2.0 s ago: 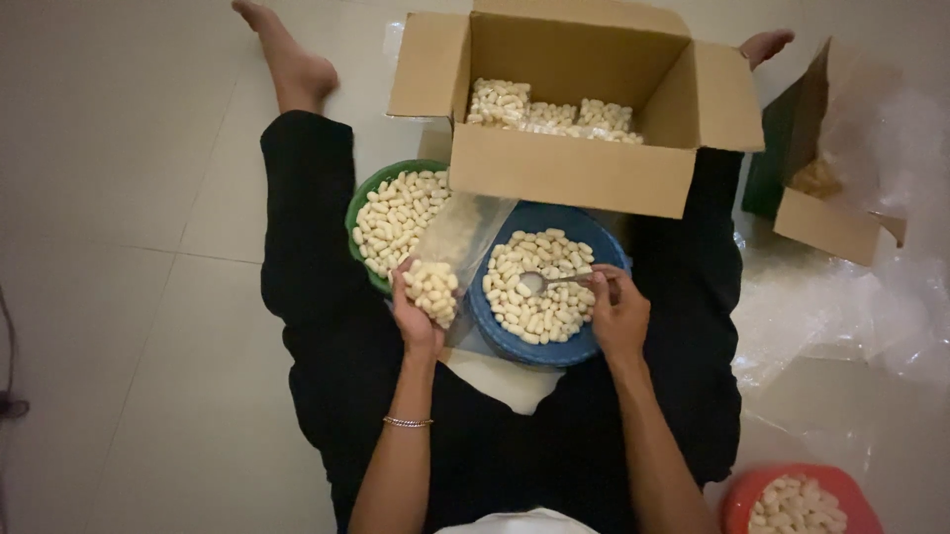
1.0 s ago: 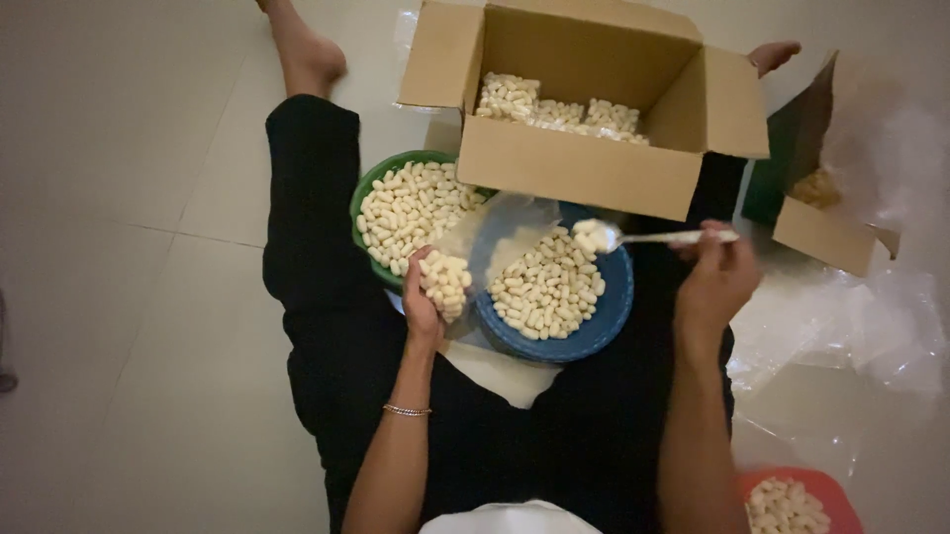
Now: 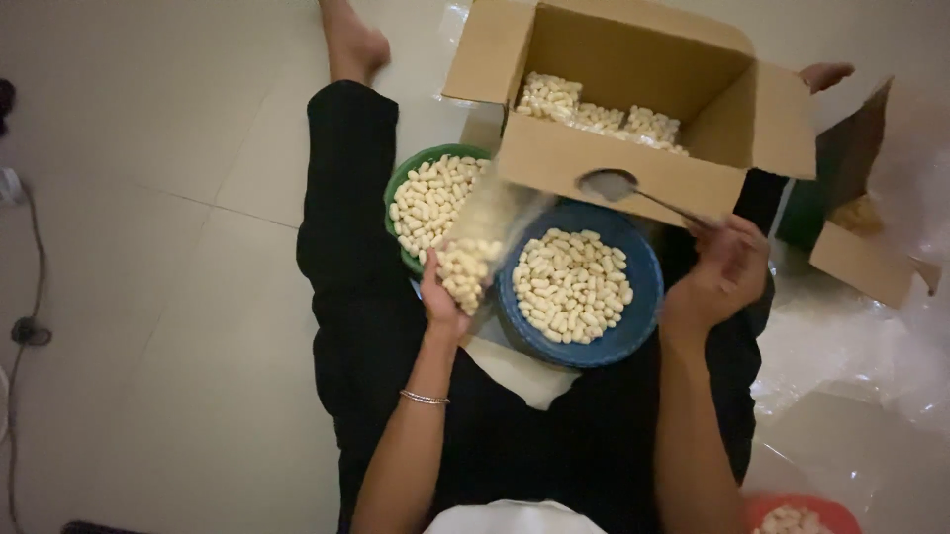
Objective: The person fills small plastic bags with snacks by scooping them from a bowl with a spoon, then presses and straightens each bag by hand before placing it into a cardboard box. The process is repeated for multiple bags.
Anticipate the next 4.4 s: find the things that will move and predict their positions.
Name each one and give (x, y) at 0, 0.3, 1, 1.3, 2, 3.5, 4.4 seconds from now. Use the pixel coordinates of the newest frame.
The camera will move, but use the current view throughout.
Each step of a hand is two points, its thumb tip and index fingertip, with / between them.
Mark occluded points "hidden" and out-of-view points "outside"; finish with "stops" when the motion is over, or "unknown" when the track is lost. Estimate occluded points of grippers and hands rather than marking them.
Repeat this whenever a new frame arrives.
clear plastic bag of snacks: (482, 243) (458, 231) (475, 236) (485, 246) (500, 252) (514, 259) (491, 250)
metal spoon: (661, 203) (609, 280) (626, 268) (610, 285) (631, 285) (571, 244) (606, 289)
left hand: (427, 243)/(455, 239) (411, 250)/(449, 245) (437, 253)/(450, 238) (442, 260)/(454, 247) (457, 258)/(469, 250) (473, 262)/(466, 242) (446, 259)/(456, 248)
right hand: (733, 232)/(711, 219) (659, 265)/(650, 267) (667, 277)/(659, 270) (647, 282)/(638, 280) (674, 279)/(668, 273) (612, 230)/(605, 229) (644, 287)/(637, 281)

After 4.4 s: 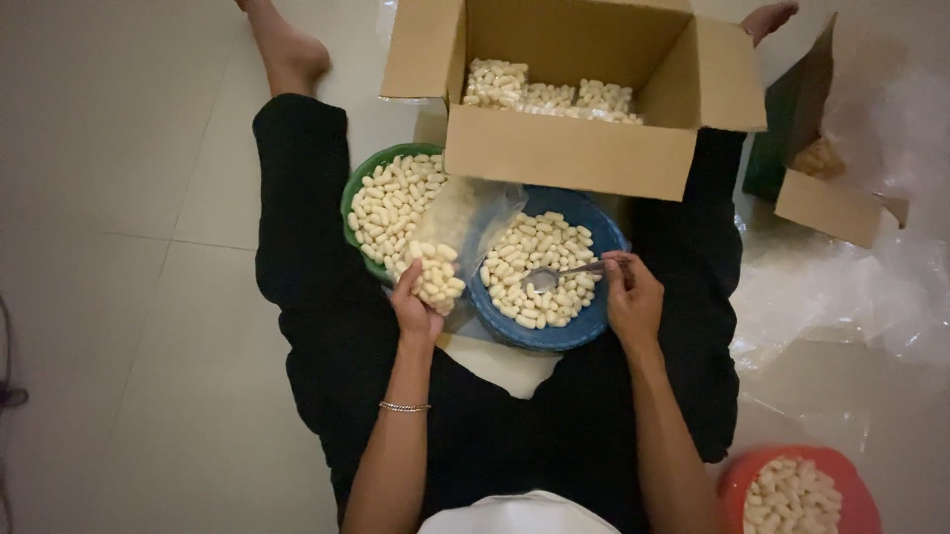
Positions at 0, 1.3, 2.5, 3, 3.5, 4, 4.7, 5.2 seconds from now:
clear plastic bag of snacks: (457, 245) (464, 246) (479, 250) (463, 243) (462, 239) (468, 243) stops
metal spoon: (572, 270) (594, 267) (546, 210) (583, 249) (565, 263) (588, 261) (601, 187) (514, 214)
left hand: (412, 260)/(423, 248) (421, 260)/(424, 247) (434, 263)/(421, 240) (419, 253)/(425, 242) (417, 254)/(421, 243) (423, 254)/(422, 242) (440, 259)/(424, 240) (435, 260)/(423, 239)
right hand: (608, 263)/(602, 258) (635, 250)/(630, 241) (585, 197)/(582, 194) (625, 258)/(620, 251) (598, 257)/(596, 255) (629, 251)/(625, 245) (657, 165)/(650, 160) (540, 194)/(536, 188)

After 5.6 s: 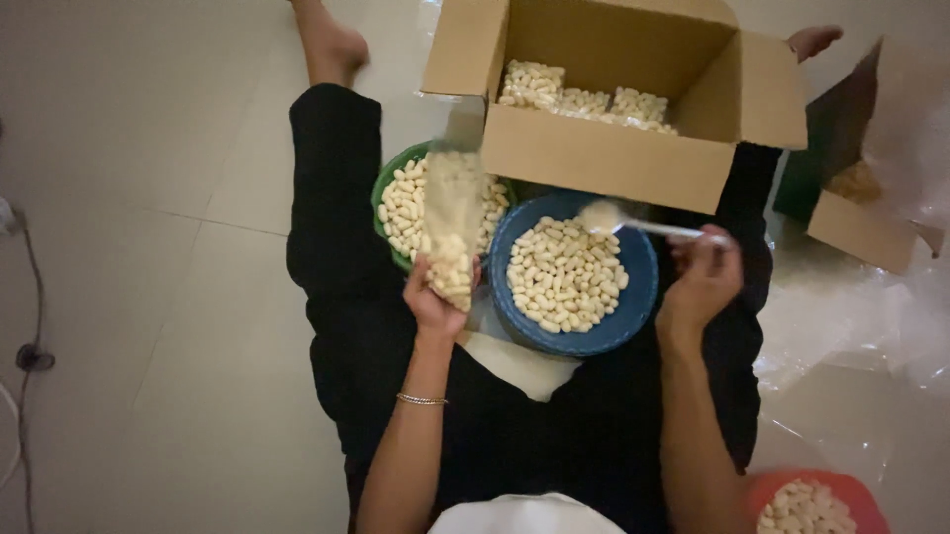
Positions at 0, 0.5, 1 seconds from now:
clear plastic bag of snacks: (451, 230) (477, 238) (480, 239)
metal spoon: (653, 227) (579, 259) (584, 274)
left hand: (420, 257)/(443, 239) (441, 256)/(447, 240) (435, 242)/(444, 240)
right hand: (705, 231)/(701, 226) (606, 261)/(603, 253) (622, 259)/(615, 266)

